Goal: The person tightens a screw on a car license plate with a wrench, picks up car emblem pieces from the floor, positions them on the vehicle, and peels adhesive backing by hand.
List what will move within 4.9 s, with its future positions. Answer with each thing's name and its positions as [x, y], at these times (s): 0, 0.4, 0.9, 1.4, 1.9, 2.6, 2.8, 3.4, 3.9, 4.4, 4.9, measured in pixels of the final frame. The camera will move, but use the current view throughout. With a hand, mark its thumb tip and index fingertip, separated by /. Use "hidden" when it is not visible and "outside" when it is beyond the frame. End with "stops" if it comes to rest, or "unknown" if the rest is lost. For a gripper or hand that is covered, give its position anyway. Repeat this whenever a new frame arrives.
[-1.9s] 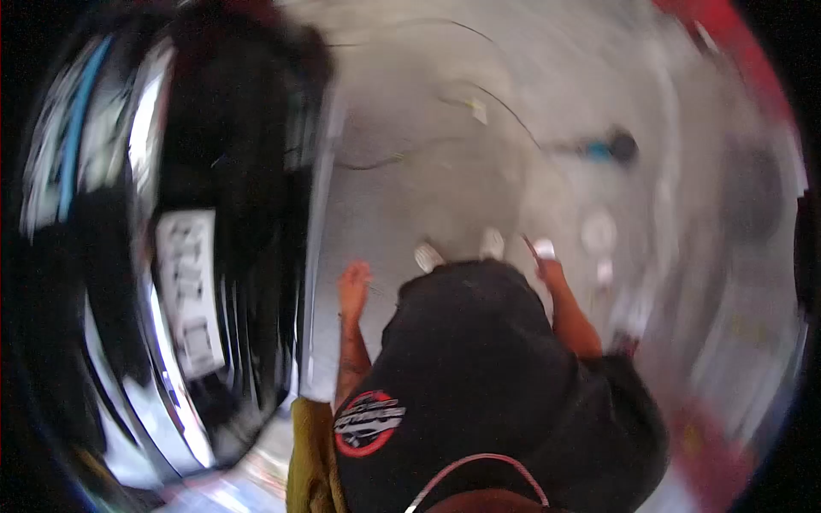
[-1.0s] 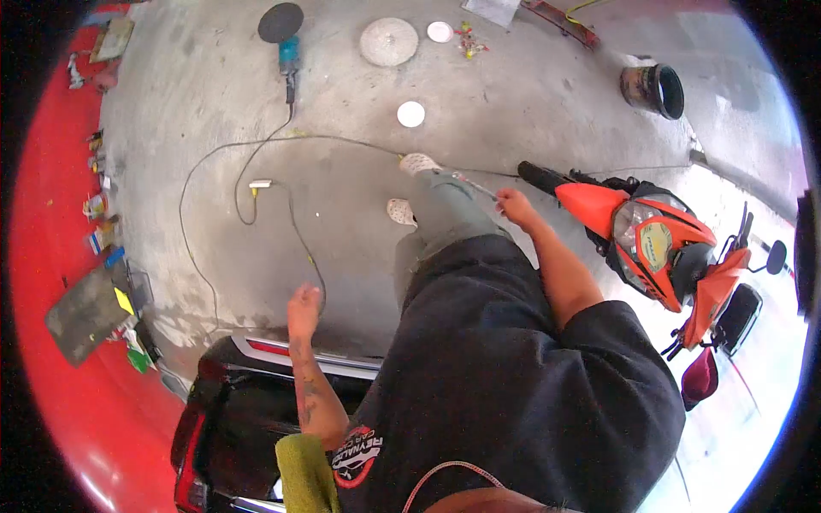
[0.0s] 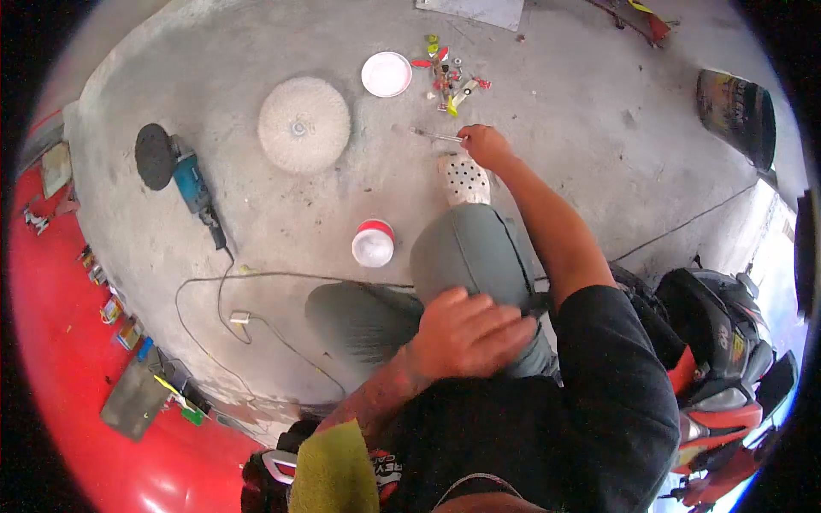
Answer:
chrome three-diamond emblem with red backing: [434, 64] [434, 64] [434, 64] [429, 76] [419, 71] [429, 83] [429, 83] [436, 69] [451, 62] [464, 47] [500, 43]
left hand: [514, 335]/[529, 321] [474, 332]/[502, 313] [467, 331]/[494, 309] [472, 334]/[497, 314] [477, 335]/[501, 314] [475, 339]/[497, 318] [473, 341]/[497, 320] [475, 343]/[496, 324] stops
right hand: [461, 143]/[460, 138] [450, 60]/[445, 49] [442, 64]/[446, 55] [442, 69]/[441, 57] [421, 69]/[418, 56] [431, 71]/[427, 54] [431, 64]/[431, 47] [435, 62]/[454, 34] [449, 51]/[463, 42] [475, 46]/[476, 45] [507, 49]/[507, 47]

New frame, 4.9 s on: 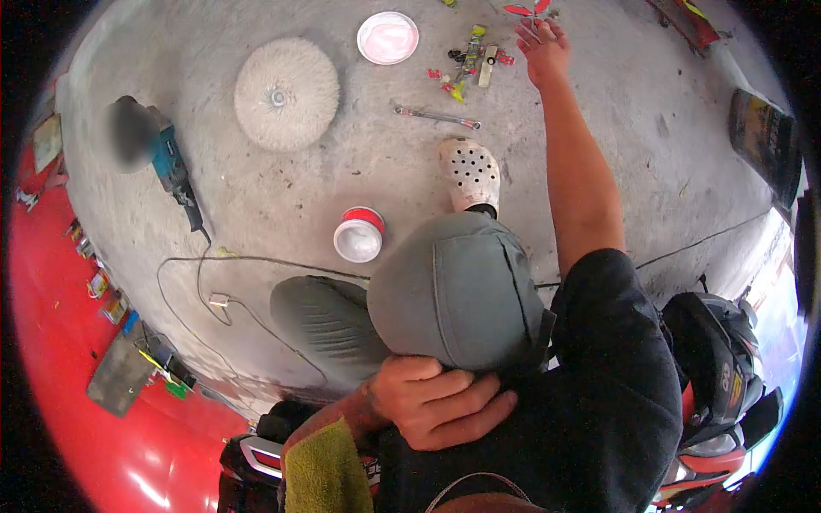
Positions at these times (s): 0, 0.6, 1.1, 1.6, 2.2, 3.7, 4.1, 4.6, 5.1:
chrome three-diamond emblem with red backing: [531, 14] [670, 341] hidden outside outside outside outside stops
left hand: [466, 410]/[504, 394] outside/[422, 447] unknown
right hand: [538, 22]/[537, 21] [751, 397]/[703, 330] unknown

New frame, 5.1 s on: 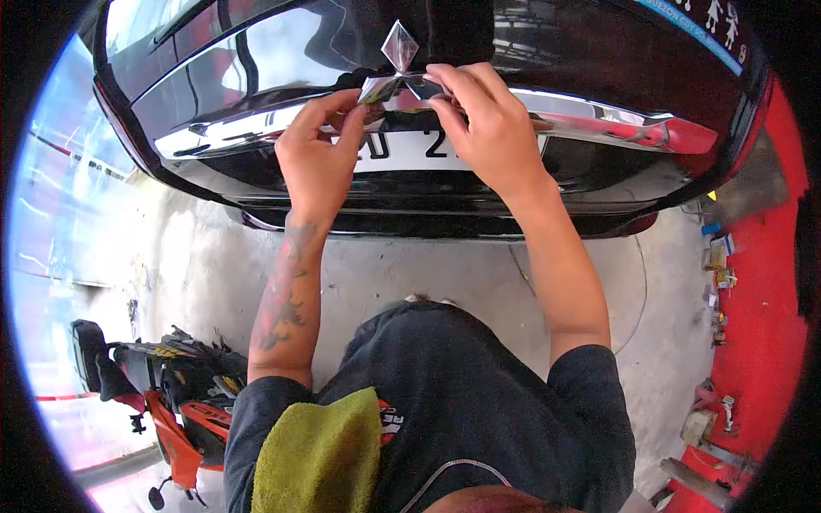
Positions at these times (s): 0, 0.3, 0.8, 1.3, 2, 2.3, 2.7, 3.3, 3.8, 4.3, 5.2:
chrome three-diamond emblem with red backing: [400, 73] [403, 86] [412, 89] [402, 97] [408, 114] [432, 147] [455, 169] [411, 95] [385, 53] [391, 40] [393, 39]
left hand: [359, 110]/[354, 96] [364, 122]/[358, 105] [373, 127]/[365, 111] [368, 132]/[359, 118] [379, 150]/[367, 133] [405, 183]/[393, 165] [430, 202]/[420, 185] [386, 128]/[370, 112] [354, 86]/[341, 69] [360, 74]/[349, 56] [363, 75]/[353, 55]
right hand: [436, 106]/[436, 74] [447, 114]/[441, 84] [464, 115]/[459, 86] [454, 118]/[446, 94] [455, 139]/[445, 112] [477, 171]/[469, 145] [500, 187]/[493, 165] [467, 110]/[450, 86] [427, 78]/[427, 55] [439, 64]/[437, 52] [428, 67]/[423, 38]

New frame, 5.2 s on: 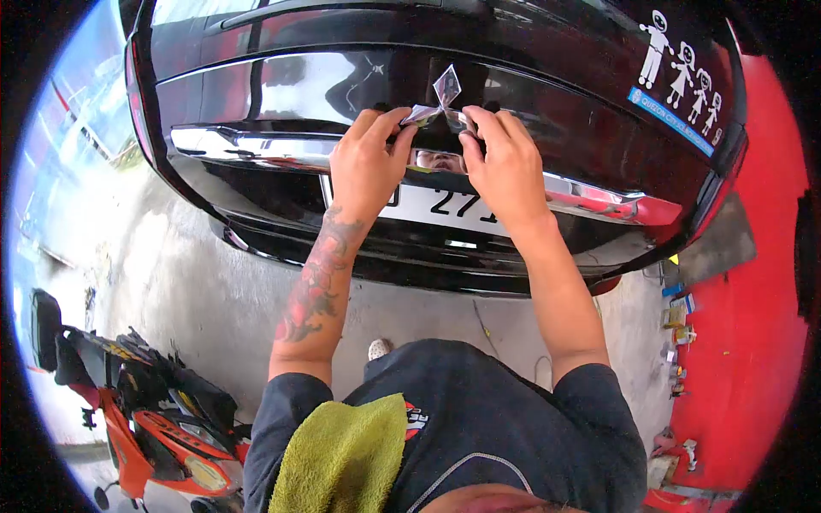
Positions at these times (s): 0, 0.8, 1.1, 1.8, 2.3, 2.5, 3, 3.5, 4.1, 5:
chrome three-diamond emblem with red backing: [444, 108] [445, 107] [445, 107] [445, 105] [446, 109] [445, 124] [456, 114] [450, 106] stops
left hand: [410, 131]/[406, 111] [409, 129]/[410, 105] [408, 129]/[412, 109] [413, 132]/[412, 106] [411, 128]/[411, 105] [411, 128]/[409, 106] [438, 86]/[449, 71] [438, 76]/[438, 49] [415, 125]/[416, 101] [415, 124]/[415, 106]
right hand: [467, 138]/[470, 114] [467, 138]/[470, 113] [467, 137]/[470, 112] [468, 137]/[471, 112] [465, 138]/[473, 119] [457, 147]/[467, 136] [480, 136]/[500, 93] [466, 136]/[472, 109] stops

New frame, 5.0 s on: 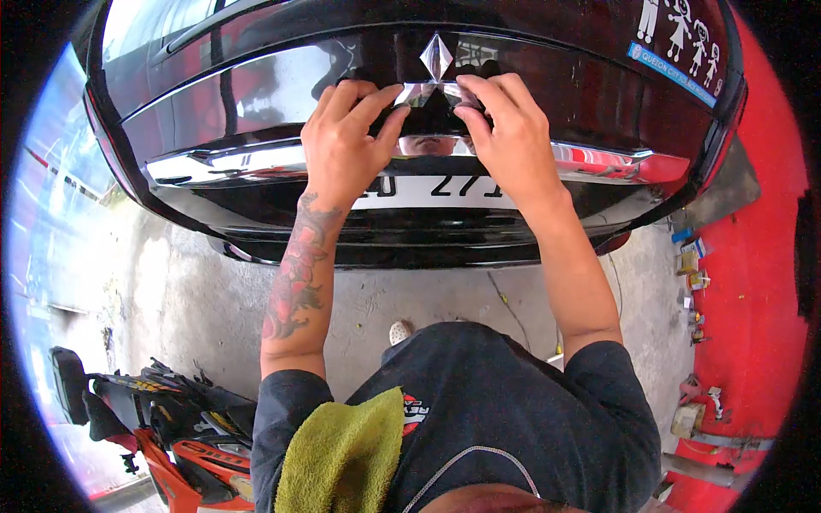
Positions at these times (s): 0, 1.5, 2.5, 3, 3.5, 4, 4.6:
chrome three-diamond emblem with red backing: [436, 81] [434, 87] [425, 91] [431, 95] [431, 100] [424, 101] [425, 101]
left hand: [399, 111]/[395, 91] [396, 119]/[394, 95] [379, 122]/[381, 100] [390, 127]/[386, 108] [394, 131]/[390, 111] [387, 131]/[381, 111] [386, 131]/[380, 113]
right hand: [464, 111]/[466, 84] [467, 113]/[468, 93] [469, 121]/[476, 107] [469, 126]/[466, 97] [472, 125]/[464, 104] [467, 128]/[469, 109] [468, 127]/[471, 112]

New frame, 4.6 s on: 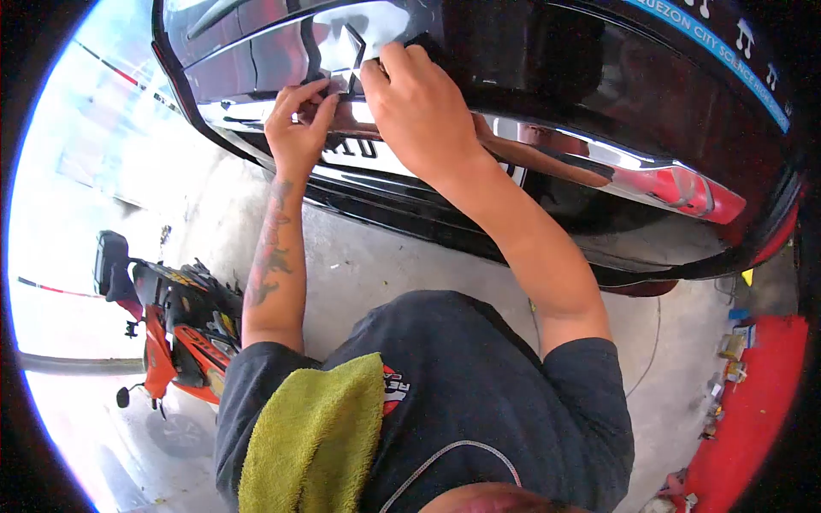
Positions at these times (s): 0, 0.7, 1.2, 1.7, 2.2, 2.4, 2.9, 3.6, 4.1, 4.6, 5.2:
left hand: [332, 98]/[324, 83] [331, 99]/[324, 81] [331, 99]/[325, 83] [331, 101]/[324, 85] [330, 98]/[323, 83] [330, 94]/[323, 79] [331, 90]/[324, 74] [324, 93]/[311, 71] [297, 105]/[288, 89] [336, 92]/[322, 69] [309, 94]/[286, 66]
right hand: [376, 94]/[380, 78] [378, 99]/[380, 76] [375, 98]/[380, 77] [375, 98]/[378, 76] [375, 94]/[377, 73] [372, 92]/[373, 69] [371, 88]/[372, 65] [371, 86]/[362, 60] stops

